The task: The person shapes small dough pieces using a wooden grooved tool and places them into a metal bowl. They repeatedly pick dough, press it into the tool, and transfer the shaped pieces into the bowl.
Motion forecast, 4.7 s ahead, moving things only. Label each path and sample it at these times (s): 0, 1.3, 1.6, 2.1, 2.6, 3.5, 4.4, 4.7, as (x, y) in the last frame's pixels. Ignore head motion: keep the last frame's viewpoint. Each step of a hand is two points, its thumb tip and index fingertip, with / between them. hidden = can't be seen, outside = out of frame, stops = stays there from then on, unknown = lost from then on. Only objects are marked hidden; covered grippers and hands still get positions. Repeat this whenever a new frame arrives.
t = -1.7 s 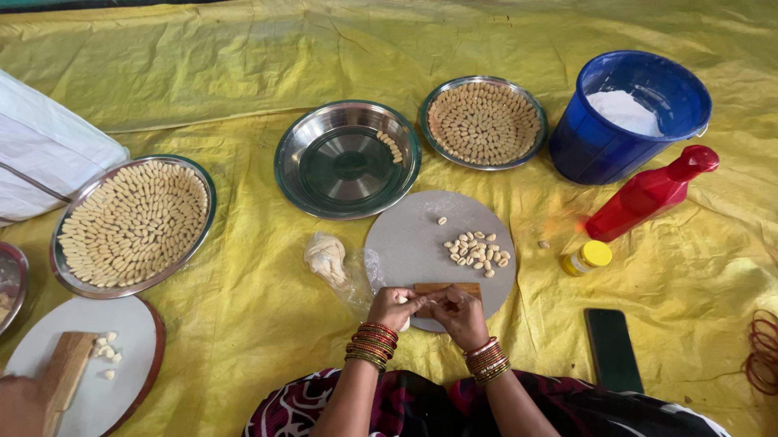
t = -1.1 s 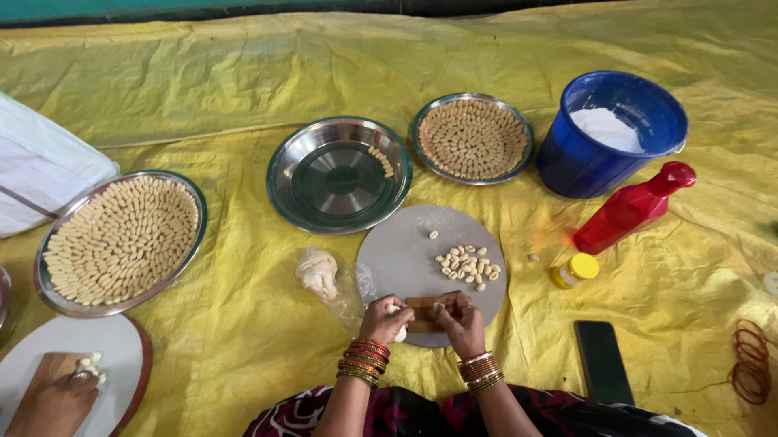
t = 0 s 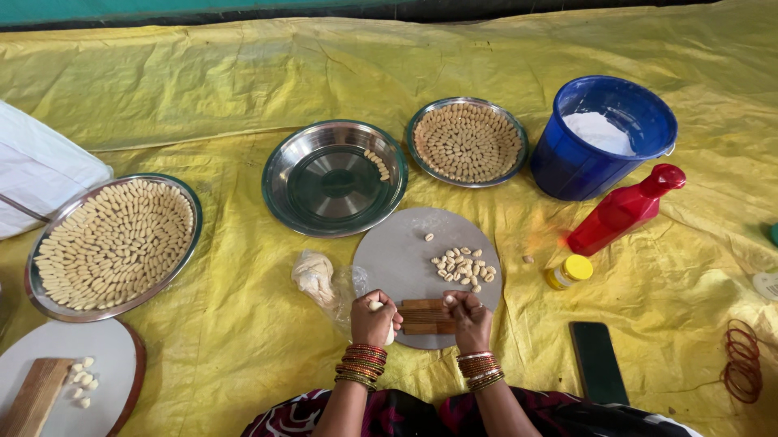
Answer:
wooden grooved tool: (422, 317) (416, 315) (409, 314) (406, 315) (409, 315) (422, 312) (416, 311) (414, 310)
palm-sized dough lump: (384, 323) (378, 310) (390, 314) (384, 317) (380, 317) (388, 314) (382, 310) (373, 308)
small dough piece: (449, 299) (452, 300) (427, 309) (422, 311) (425, 313) (439, 312) stops
left hand: (391, 304)/(395, 311) (403, 302)/(392, 317) (410, 305)/(394, 316) (404, 309)/(386, 322) (399, 310)/(382, 318) (408, 303)/(387, 298) (403, 301)/(385, 304) (397, 297)/(381, 306)
right hand: (451, 299)/(447, 296) (452, 298)/(451, 293) (432, 309)/(431, 305) (424, 312)/(426, 309) (431, 313)/(430, 310) (447, 313)/(447, 314) (447, 307)/(443, 304) (446, 313)/(445, 311)

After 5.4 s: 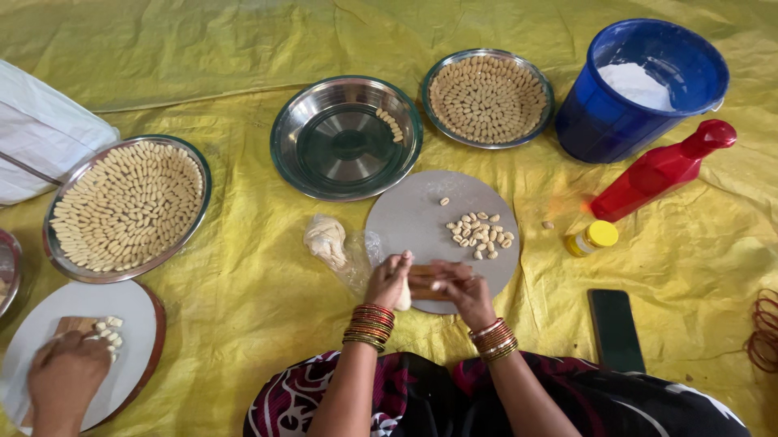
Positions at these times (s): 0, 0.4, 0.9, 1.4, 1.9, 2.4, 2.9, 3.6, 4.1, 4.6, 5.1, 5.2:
palm-sized dough lump: (402, 297) (418, 303) (423, 303) (422, 301) (407, 290) (390, 273) hidden hidden (398, 275) stops
small dough piece: hidden hidden hidden hidden (464, 261) (477, 257) (473, 259) (472, 263) (438, 276) (438, 277) (446, 275) (448, 275)
left hand: (406, 254)/(411, 266) (421, 260)/(424, 253) (440, 274)/(433, 252) (444, 273)/(434, 245) (401, 245)/(410, 257) (412, 265)/(399, 273) (398, 277)/(380, 266) (411, 272)/(394, 284) (421, 267)/(402, 278) stops
right hand: (436, 282)/(433, 266) (424, 299)/(421, 278) (440, 284)/(433, 282) (453, 282)/(440, 272) (477, 264)/(473, 261) (480, 259)/(478, 253) (475, 260)/(471, 257) (471, 261)/(468, 259) (441, 276)/(439, 271) (441, 276)/(443, 271) (451, 275)/(451, 271) (453, 275)/(451, 270)

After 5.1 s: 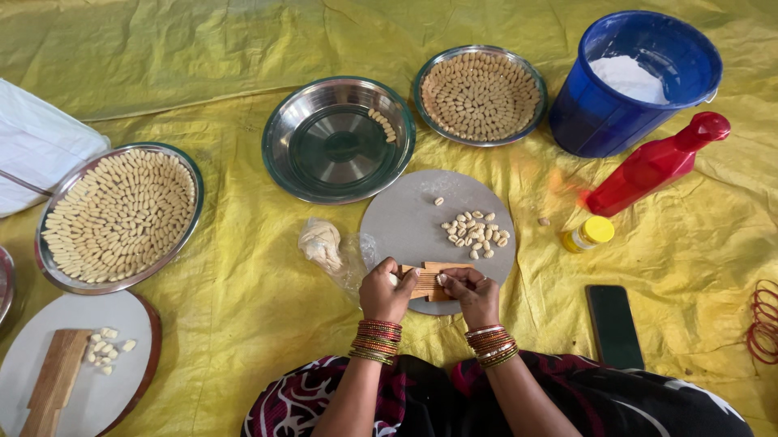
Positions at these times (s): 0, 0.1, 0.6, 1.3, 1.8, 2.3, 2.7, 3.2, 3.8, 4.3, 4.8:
palm-sized dough lump: (393, 280) (393, 280) (392, 280) (392, 278) (385, 277) (395, 287) (403, 295) (416, 302) (420, 301) (418, 296) (405, 298)
small dough piece: (441, 278) (443, 278) (447, 278) (454, 278) (448, 277) (468, 261) hidden hidden hidden hidden hidden
left hand: (418, 270)/(397, 282) (418, 270)/(396, 282) (419, 270)/(397, 280) (416, 268)/(396, 281) (412, 264)/(395, 280) (387, 278)/(375, 283) (399, 258)/(407, 264) (421, 266)/(429, 262) (433, 276)/(429, 263) (430, 277)/(422, 263) (407, 269)/(409, 269)
right hand: (446, 278)/(446, 274) (447, 279)/(446, 273) (455, 280)/(453, 274) (465, 278)/(462, 276) (448, 278)/(452, 277) (477, 264)/(473, 256) (447, 275)/(444, 263) (422, 295)/(417, 282) (432, 286)/(433, 281) (436, 279)/(434, 274) (464, 267)/(459, 267)

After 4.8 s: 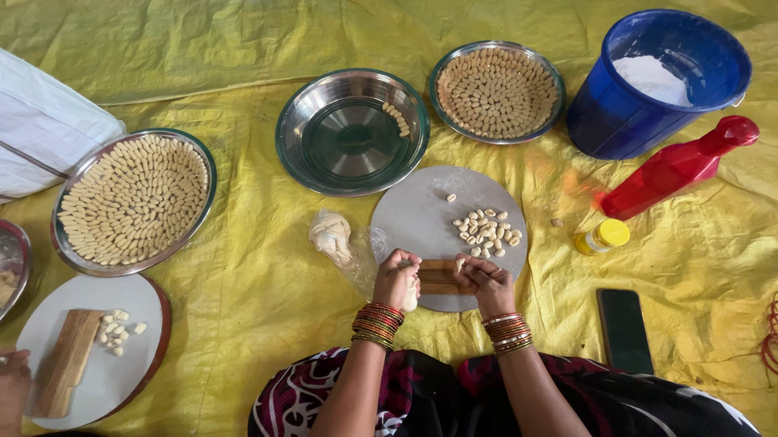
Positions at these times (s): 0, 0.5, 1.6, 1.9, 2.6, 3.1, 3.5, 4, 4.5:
palm-sized dough lump: (412, 294) (400, 295) hidden hidden (402, 273) (398, 271) stops
small dough piece: (459, 262) (469, 264) (472, 259) (472, 261) (437, 275) (444, 274) (450, 273) stops
left hand: (415, 265)/(417, 265) (408, 259)/(405, 271) (393, 277)/(380, 264) (418, 269)/(400, 283) (426, 264)/(408, 276) (421, 263)/(405, 276) stops
right hand: (472, 265)/(466, 265) (471, 265)/(467, 264) (473, 260)/(461, 259) (473, 261)/(470, 258) (441, 274)/(439, 270) (447, 273)/(447, 269) (455, 273)/(454, 270) (463, 273)/(459, 270) (450, 276)/(454, 275)

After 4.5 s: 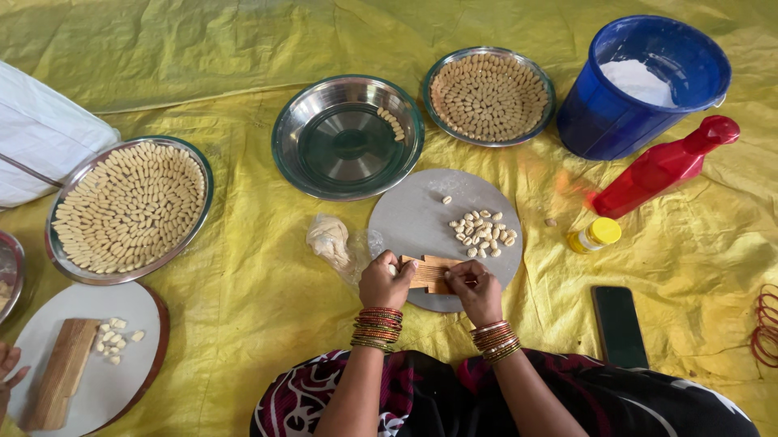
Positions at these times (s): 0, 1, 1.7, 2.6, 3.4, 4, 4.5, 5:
wooden grooved tool: (430, 273) (412, 245) (416, 248) (423, 246) (415, 252) (413, 246) (413, 246) hidden
large, mostly empty steel bowl: (348, 137) (348, 137) (348, 137) (348, 137) (344, 123) (321, 132) (348, 180) (356, 199)
palm-sized dough lump: (391, 269) hidden (454, 308) (398, 225) (398, 225) (398, 225) hidden hidden
left hand: (415, 263)/(398, 275) (378, 264)/(369, 272) (400, 287)/(370, 264) (419, 283)/(399, 258) (429, 288)/(411, 274) (368, 225)/(356, 222) (366, 244)/(357, 234) (369, 269)/(339, 254)
right hand: (449, 275)/(452, 273) (518, 259)/(520, 248) (454, 272)/(452, 297) (485, 156)/(479, 150) (409, 154)/(419, 166) (425, 169)/(430, 175) (549, 206)/(537, 203) (521, 233)/(518, 226)

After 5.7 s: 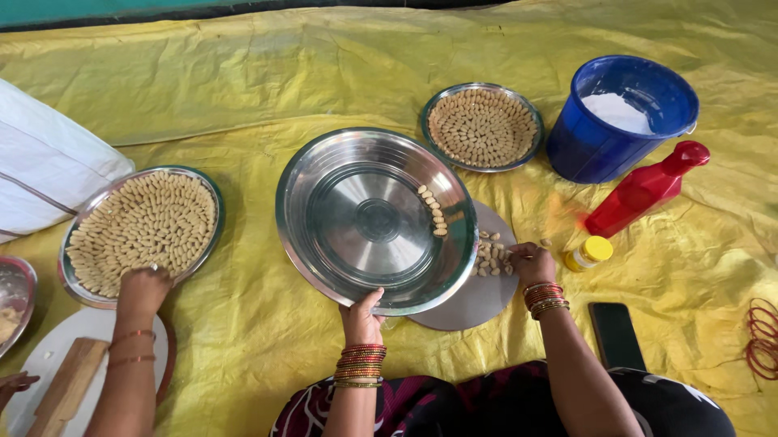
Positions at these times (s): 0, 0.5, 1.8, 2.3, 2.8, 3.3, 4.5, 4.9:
large, mostly empty steel bowl: (376, 221) (396, 227) (421, 238) (363, 224) (372, 228) (410, 240) (380, 231) (378, 231)
small dough piece: (508, 254) (524, 229) (409, 196) stops
left hand: (379, 291)/(356, 279) (385, 293)/(372, 282) (391, 296)/(382, 282) (360, 290)/(342, 283) (365, 292)/(349, 278) (381, 296)/(380, 287) (368, 290)/(354, 273) (366, 291)/(355, 278)
right hand: (513, 257)/(514, 250) (531, 229)/(529, 221) (497, 195)/(493, 192) (513, 255)/(513, 254) (516, 245)/(514, 245) (482, 201)/(476, 194) (510, 249)/(516, 242) (508, 266)/(518, 263)

